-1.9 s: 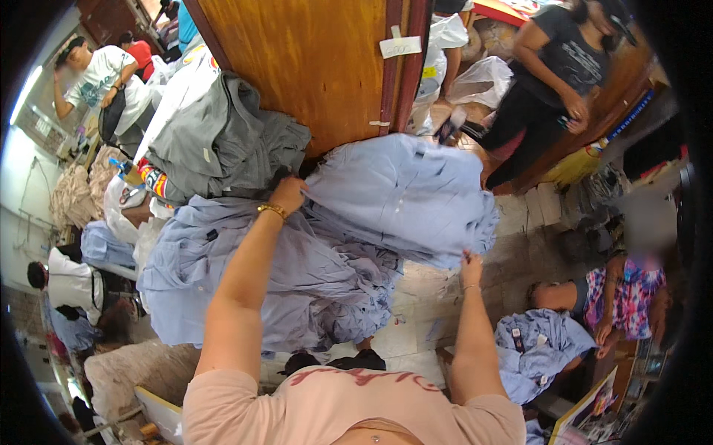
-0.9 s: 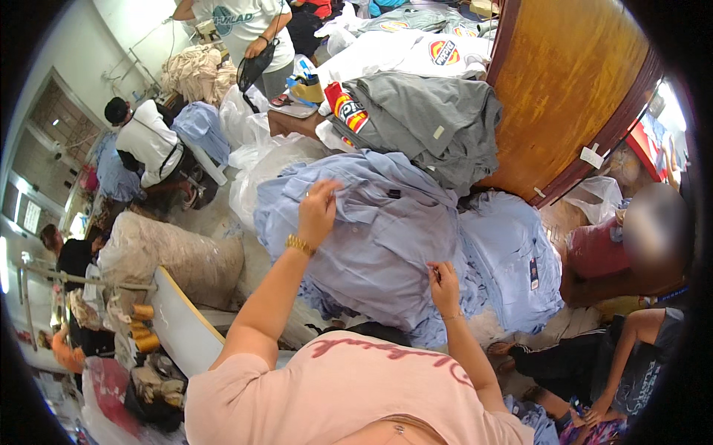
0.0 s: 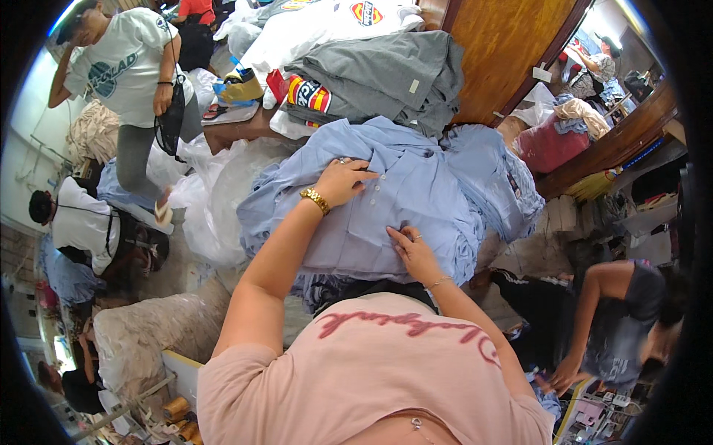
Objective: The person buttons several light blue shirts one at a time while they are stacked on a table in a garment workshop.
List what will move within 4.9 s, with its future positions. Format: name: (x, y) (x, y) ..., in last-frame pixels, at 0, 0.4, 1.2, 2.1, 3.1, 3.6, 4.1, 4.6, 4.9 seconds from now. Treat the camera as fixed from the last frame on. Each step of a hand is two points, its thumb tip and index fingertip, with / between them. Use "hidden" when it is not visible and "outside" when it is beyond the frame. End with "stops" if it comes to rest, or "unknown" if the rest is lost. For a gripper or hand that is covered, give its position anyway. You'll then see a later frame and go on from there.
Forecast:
small metal thread snips: (420, 212) (405, 209) (395, 195) (388, 197) (512, 260) (521, 251) (516, 244) (476, 222) (483, 234)
left hand: (364, 186)/(374, 176) (378, 189)/(375, 185) (371, 194)/(369, 191) (372, 182)/(371, 177) (507, 265)/(509, 238) (526, 237)/(516, 223) (344, 218)/(333, 209) (349, 211)/(342, 206) (359, 211)/(352, 209)
right hand: (398, 246)/(389, 232) (401, 216)/(401, 206) (394, 204)/(396, 196) (391, 203)/(397, 198) (508, 258)/(506, 261) (517, 250)/(515, 253) (512, 243)/(510, 246) (474, 226)/(472, 221) (479, 240)/(476, 233)

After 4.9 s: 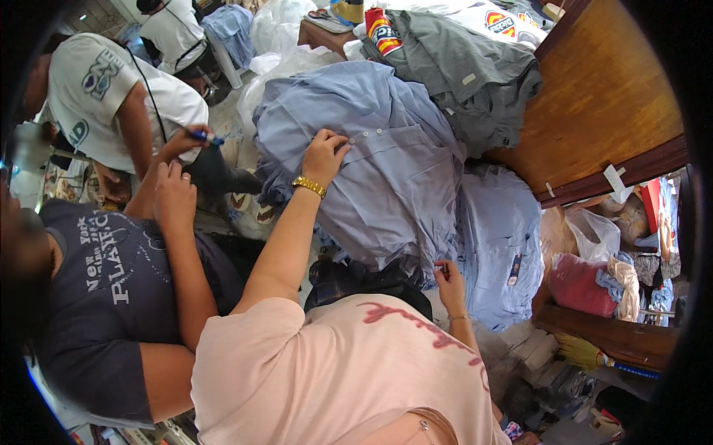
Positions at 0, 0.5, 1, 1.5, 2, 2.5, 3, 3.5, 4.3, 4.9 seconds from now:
light blue button shirt: (368, 158) (368, 158) (354, 160) (352, 158) (353, 159) (351, 159) (356, 153) stops
small metal thread snips: (441, 269) (416, 236) (359, 153) (359, 150) (357, 147) (356, 149) (382, 162) (406, 238) (376, 201) (352, 173)
left hand: (348, 146)/(344, 140) (340, 137)/(337, 136) (347, 144)/(347, 141) (350, 145)/(349, 142) (349, 142)/(348, 141) (349, 142)/(347, 142) (301, 127)/(303, 131) (323, 161)/(327, 148) (326, 151)/(338, 139) (324, 167)/(360, 134)
right hand: (433, 270)/(437, 263) (407, 241)/(413, 227) (359, 161)/(365, 154) (361, 158)/(370, 155) (365, 154)/(368, 152) (363, 156)/(366, 156) (377, 168)/(387, 166) (396, 237)/(407, 240) (377, 202)/(376, 193) (349, 182)/(353, 162)

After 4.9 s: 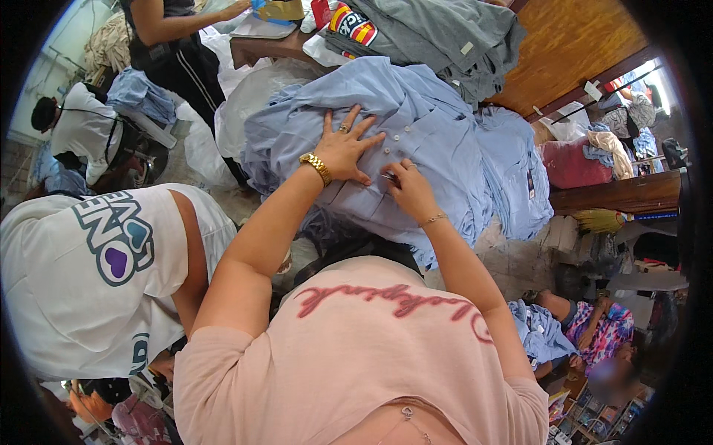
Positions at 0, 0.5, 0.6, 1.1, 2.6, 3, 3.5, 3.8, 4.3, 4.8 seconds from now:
small metal thread snips: (391, 177) (390, 188) (387, 199) (386, 192) (407, 160) (396, 165) (392, 161) (392, 159) (394, 158) (408, 147)
left hand: (363, 184)/(383, 136) (348, 194)/(379, 142) (349, 193)/(380, 142) (358, 182)/(379, 141) (361, 172)/(379, 139) stops
right hand: (391, 186)/(387, 165) (389, 191)/(383, 180) (388, 200)/(379, 190) (390, 195)/(380, 188) (399, 162)/(402, 156) (396, 174)/(403, 161) (387, 168)/(397, 163) (387, 167)/(397, 160) (390, 164)/(399, 157) (408, 151)/(410, 147)

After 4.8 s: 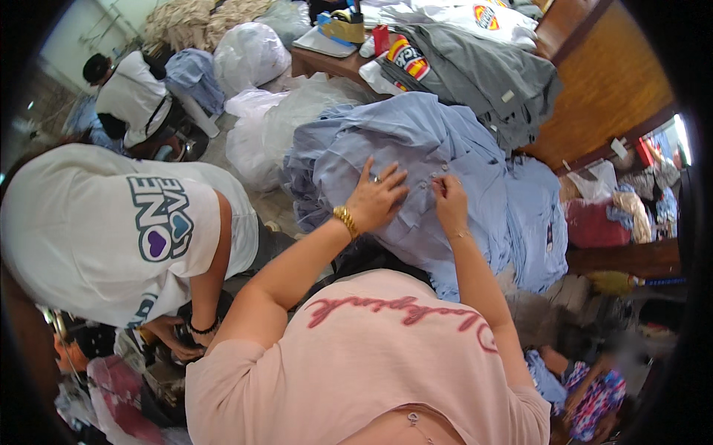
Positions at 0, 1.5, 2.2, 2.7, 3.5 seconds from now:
light blue button shirt: (414, 184) (425, 187) (591, 156) (582, 261) (554, 226)
small metal thread snips: (439, 181) (487, 286) (641, 287) (635, 314) (525, 286)
left hand: (396, 209)/(406, 191) (324, 167)/(331, 171) unknown
right hand: (439, 185)/(441, 182) (495, 264)/(495, 272) (644, 277)/(637, 279) (634, 302)/(633, 303) (522, 285)/(518, 282)

